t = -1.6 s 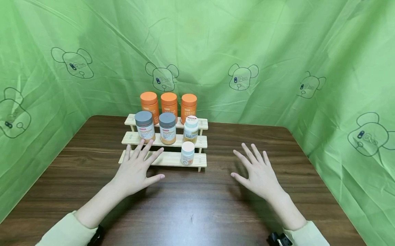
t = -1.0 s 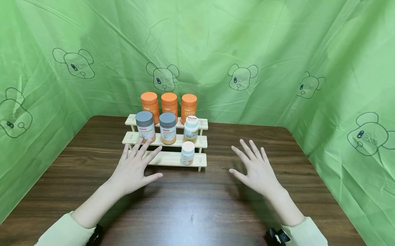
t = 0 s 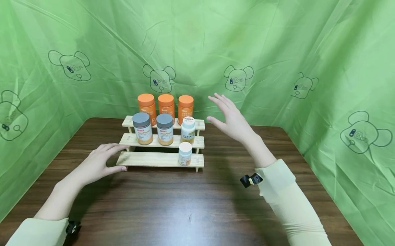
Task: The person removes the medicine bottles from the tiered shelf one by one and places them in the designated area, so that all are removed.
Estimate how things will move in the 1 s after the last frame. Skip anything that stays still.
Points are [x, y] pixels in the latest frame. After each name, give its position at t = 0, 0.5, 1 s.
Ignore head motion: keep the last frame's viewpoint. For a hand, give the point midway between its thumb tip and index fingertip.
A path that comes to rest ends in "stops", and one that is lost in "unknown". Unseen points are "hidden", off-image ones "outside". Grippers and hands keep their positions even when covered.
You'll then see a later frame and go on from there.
right hand: [207, 108] [189, 99] [181, 99]

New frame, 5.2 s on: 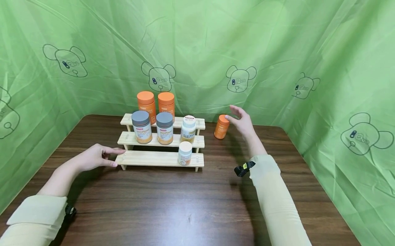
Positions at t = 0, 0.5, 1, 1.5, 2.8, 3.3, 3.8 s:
right hand: [227, 110] [225, 99] [211, 90] [189, 90] [163, 98] [164, 98] [169, 92]

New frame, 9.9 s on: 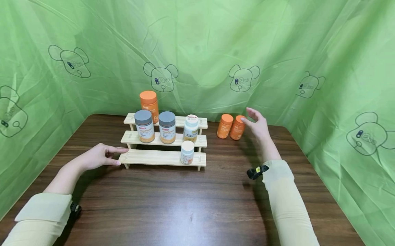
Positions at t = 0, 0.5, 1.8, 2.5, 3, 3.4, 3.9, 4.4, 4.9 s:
right hand: [244, 113] [244, 104] [216, 85] [180, 84] [161, 89] [156, 90] [151, 93] [145, 98] [144, 97]

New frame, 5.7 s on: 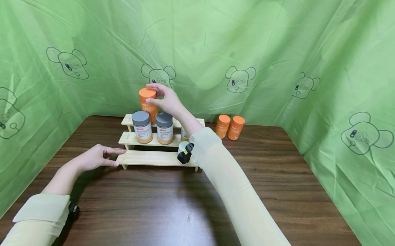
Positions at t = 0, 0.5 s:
orange medicine bottle: [149, 105] [153, 97]
right hand: [143, 92] [148, 85]

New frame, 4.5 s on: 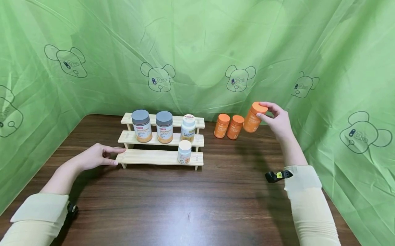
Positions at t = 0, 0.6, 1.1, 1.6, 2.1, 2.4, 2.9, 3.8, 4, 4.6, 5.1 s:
orange medicine bottle: [255, 118] [255, 122] [250, 127] stops
right hand: [259, 108] [260, 115] [255, 120] [252, 122] [256, 120] [258, 119] [253, 114] [227, 115] [221, 116] [198, 122] [189, 121]

